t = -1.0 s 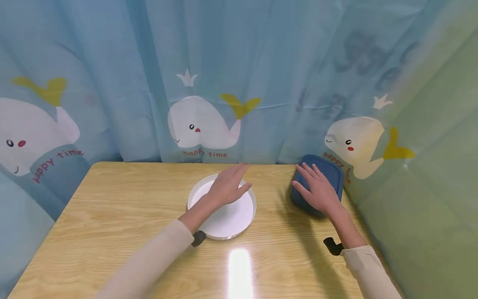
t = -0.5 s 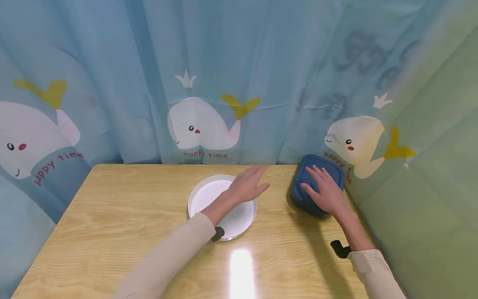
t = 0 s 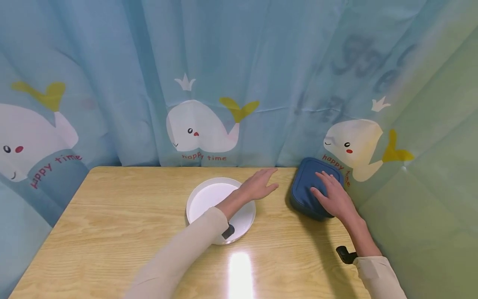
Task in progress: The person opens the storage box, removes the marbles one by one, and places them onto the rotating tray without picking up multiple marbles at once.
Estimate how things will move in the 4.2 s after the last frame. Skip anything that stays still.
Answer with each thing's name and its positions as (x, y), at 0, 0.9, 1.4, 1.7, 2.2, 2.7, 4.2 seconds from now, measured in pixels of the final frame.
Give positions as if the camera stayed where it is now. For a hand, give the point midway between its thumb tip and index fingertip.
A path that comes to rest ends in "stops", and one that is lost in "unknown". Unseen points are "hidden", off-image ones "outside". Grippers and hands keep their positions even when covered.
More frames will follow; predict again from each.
left hand: (278, 177) (293, 180) (300, 181) (301, 182) (300, 182) (300, 181) (294, 184)
right hand: (314, 182) (327, 189) (332, 193) (332, 194) stops

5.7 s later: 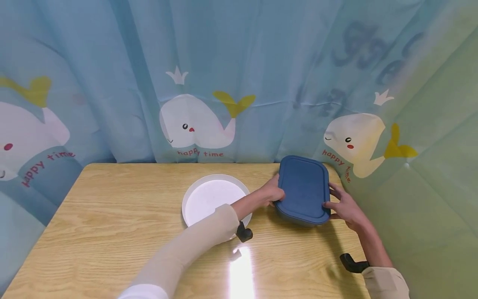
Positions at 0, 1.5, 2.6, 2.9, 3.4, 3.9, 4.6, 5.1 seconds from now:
dark blue storage box: (302, 197) (292, 209) (288, 213) stops
dark blue box lid: (303, 189) (293, 203) (288, 209) stops
left hand: (279, 186) (267, 208) (263, 216) (264, 216) (264, 216) (265, 216) (269, 225) (269, 228)
right hand: (326, 193) (316, 201) (310, 206) stops

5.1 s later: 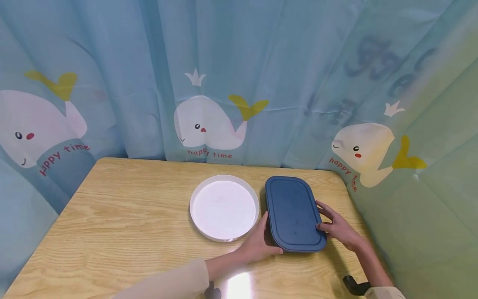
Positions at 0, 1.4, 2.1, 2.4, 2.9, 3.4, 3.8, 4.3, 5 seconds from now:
dark blue box lid: (295, 213) (294, 213) (294, 213) (295, 213) (294, 212) (295, 210) (295, 211) (298, 209) (311, 198)
right hand: (316, 213) (291, 235) (285, 242) (284, 242) (285, 240) (289, 240) (292, 239) (298, 236) (317, 227)

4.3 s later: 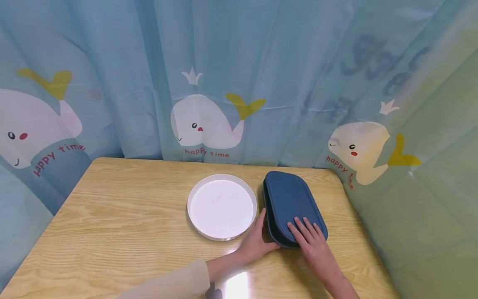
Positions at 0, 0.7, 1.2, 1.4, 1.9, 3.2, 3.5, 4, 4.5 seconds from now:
dark blue box lid: (295, 207) (308, 196) (331, 187) (337, 189) (344, 195) (343, 207) (340, 207) (337, 210) (333, 211)
right hand: (296, 234) (314, 224) (342, 215) (350, 213) (361, 212) (364, 224) (358, 227) (349, 231) (347, 238)

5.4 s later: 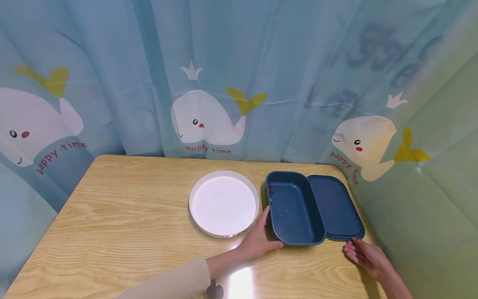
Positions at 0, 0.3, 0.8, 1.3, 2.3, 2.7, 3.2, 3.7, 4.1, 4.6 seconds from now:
left hand: (276, 224) (276, 225) (275, 225) (273, 225) (257, 223) (242, 230) (226, 232) (221, 236) stops
right hand: (351, 242) (351, 238) (349, 215) (325, 205) (301, 190) (298, 186) (295, 181) (288, 181) (285, 181) (281, 186)

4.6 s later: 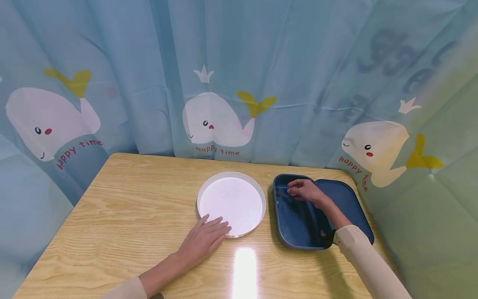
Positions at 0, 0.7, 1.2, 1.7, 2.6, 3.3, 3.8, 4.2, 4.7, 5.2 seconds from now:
small dark red marble: (279, 194) (279, 194) (279, 194) (279, 194) (280, 192) (279, 180) (257, 178) (245, 179) (234, 183) (230, 188)
right hand: (288, 188) (282, 193) (280, 195) (280, 195) (282, 192) (278, 181) (256, 177) (244, 178) (233, 183) (229, 189)

